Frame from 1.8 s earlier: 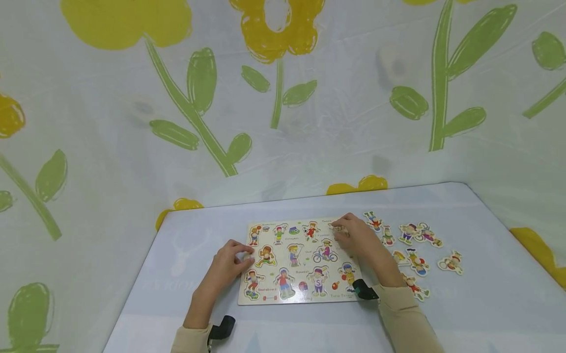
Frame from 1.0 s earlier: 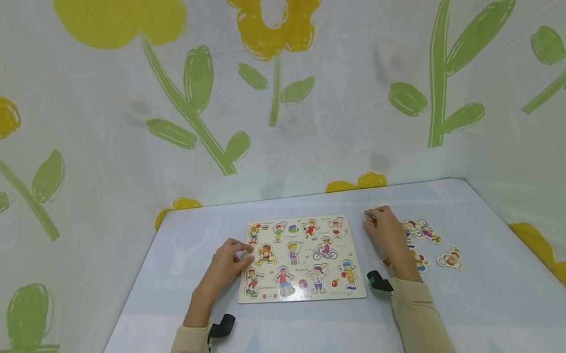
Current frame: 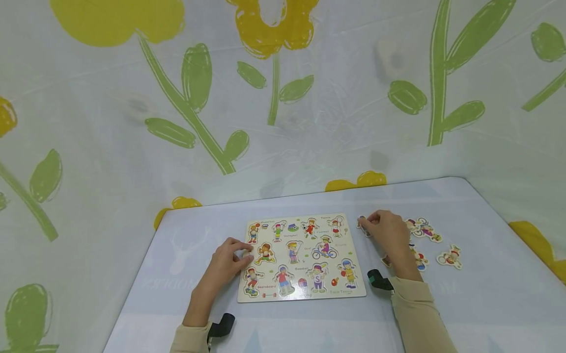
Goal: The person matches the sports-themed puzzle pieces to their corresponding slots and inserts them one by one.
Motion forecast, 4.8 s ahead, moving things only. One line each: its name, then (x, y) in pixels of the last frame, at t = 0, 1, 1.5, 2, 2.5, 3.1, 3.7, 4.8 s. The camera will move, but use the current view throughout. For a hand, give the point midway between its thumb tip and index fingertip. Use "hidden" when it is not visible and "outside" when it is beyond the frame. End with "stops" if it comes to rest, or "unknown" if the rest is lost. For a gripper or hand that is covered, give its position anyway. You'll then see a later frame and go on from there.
swimmer puzzle piece with blue cap: (364, 226) (364, 227) (363, 228) (352, 232) (327, 244) (299, 267) (283, 281) (284, 282)
right hand: (365, 222) (362, 228) (361, 228) (350, 229) (325, 240) (295, 264) (280, 279) (279, 282)

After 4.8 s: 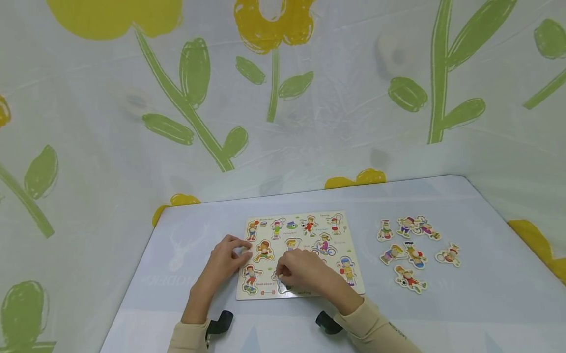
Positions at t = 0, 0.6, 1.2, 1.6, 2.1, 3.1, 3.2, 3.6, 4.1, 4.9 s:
right hand: (278, 279) (279, 280) (289, 275) (306, 261) (335, 241) (381, 231) (382, 231) (384, 230) (382, 233) (379, 233)

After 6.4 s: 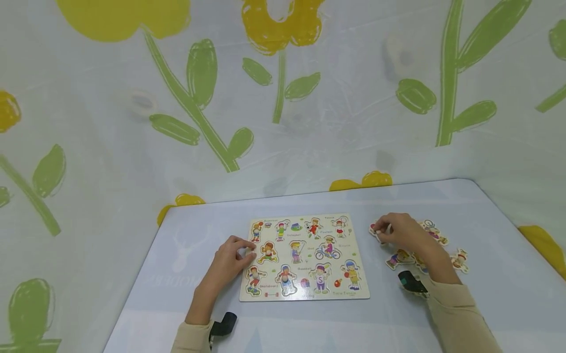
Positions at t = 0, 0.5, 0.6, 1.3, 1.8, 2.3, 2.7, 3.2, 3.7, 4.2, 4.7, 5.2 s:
green-shirted racket player puzzle piece: (378, 233) (360, 232) (354, 232) (338, 235) (328, 235) (316, 234) (309, 237) (298, 236) (285, 235) (281, 233) stops
right hand: (376, 234) (358, 231) (351, 232) (334, 237) (325, 237) (315, 238) (306, 240) (295, 241) (282, 237) (278, 234) stops

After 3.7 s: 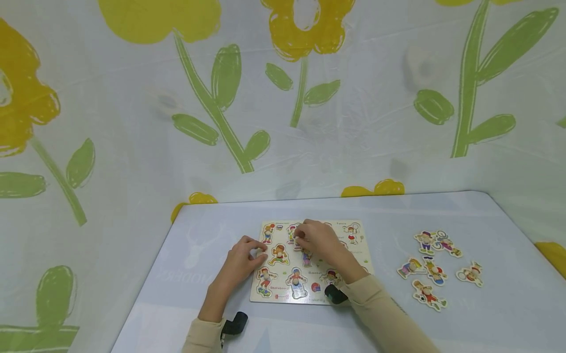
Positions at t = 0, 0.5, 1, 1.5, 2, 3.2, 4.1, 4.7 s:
right hand: (294, 240) (290, 236) (288, 234) (289, 234) (291, 235) (343, 251) (373, 257) (385, 261)

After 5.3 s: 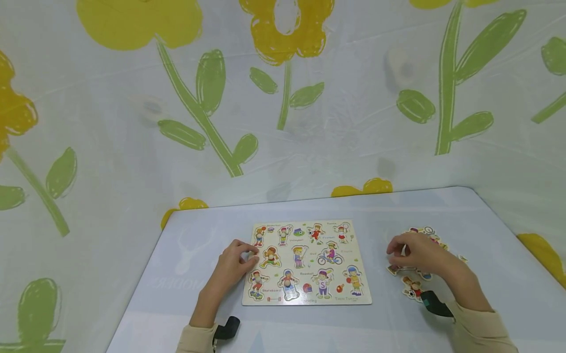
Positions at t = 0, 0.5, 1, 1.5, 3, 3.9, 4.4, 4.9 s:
blond golfer puzzle piece with purple trousers: (394, 268) (394, 268) (397, 265) (397, 262) (396, 262) (395, 262) (382, 256) (356, 251)
right hand: (388, 262) (396, 266) (396, 268) (394, 265) (393, 264) (393, 264) (379, 256) (353, 252)

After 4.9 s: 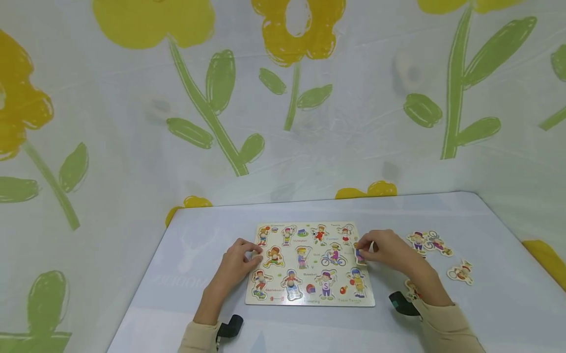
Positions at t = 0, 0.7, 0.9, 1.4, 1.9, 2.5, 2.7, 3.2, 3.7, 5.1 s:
blond golfer puzzle piece with purple trousers: (361, 253) (330, 254) (322, 254) (311, 256) (304, 257) stops
right hand: (357, 254) (326, 255) (318, 254) (307, 256) (300, 257) (299, 258) (299, 258) (300, 260) (304, 264) (362, 251)

